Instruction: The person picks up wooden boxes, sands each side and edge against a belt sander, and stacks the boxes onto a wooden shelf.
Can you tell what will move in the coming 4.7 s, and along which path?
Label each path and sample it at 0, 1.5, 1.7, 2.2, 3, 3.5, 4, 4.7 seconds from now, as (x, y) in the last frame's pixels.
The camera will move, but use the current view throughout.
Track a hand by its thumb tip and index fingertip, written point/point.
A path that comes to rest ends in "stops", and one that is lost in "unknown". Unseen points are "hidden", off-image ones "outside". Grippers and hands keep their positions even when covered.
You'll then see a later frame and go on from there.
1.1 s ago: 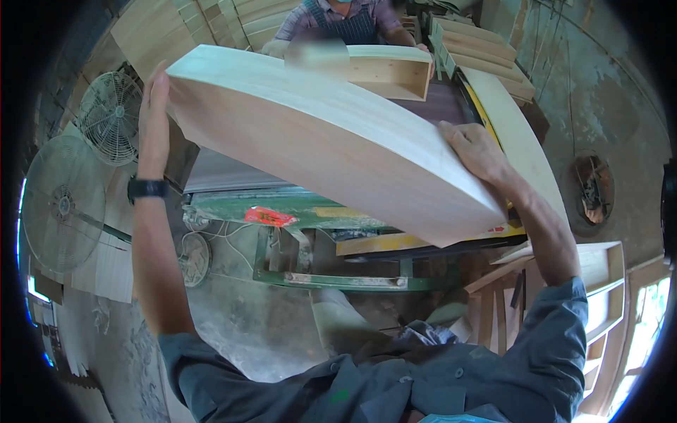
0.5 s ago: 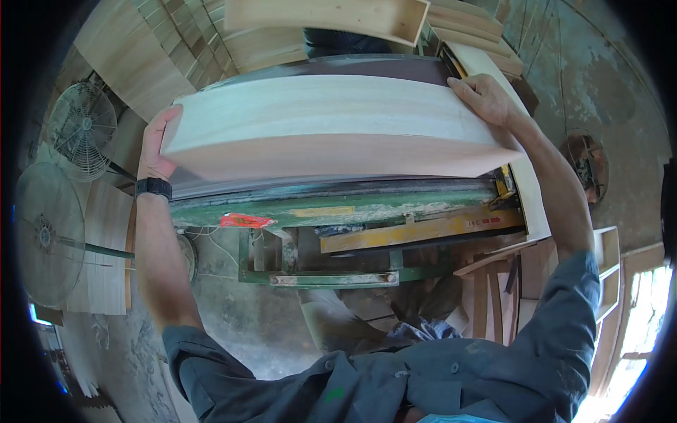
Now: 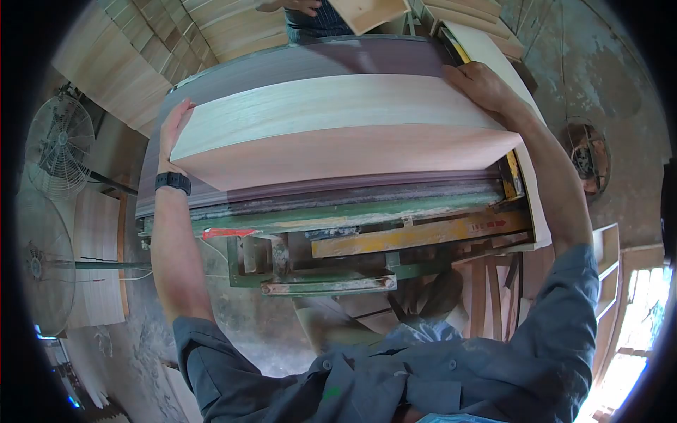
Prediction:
long wooden box: (338, 127) (235, 195) (302, 111) (474, 97) (376, 78) (376, 90) (368, 89) (236, 66)
left hand: (184, 102)/(193, 104) (88, 259)/(98, 262) (96, 299)/(104, 291) (254, 170)/(282, 151) (303, 88)/(320, 85) (290, 90)/(308, 90) (280, 93)/(296, 90) (195, 139)/(209, 121)
right hand: (448, 69)/(459, 82) (375, 18)/(398, 21) unknown

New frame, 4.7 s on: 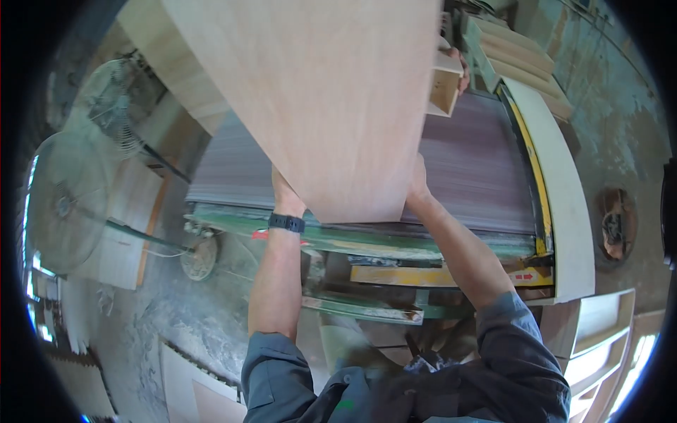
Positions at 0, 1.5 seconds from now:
long wooden box: (328, 90) (399, 168)
left hand: (280, 145)/(294, 133) (268, 145)/(280, 143)
right hand: (397, 150)/(388, 147) (517, 135)/(525, 149)

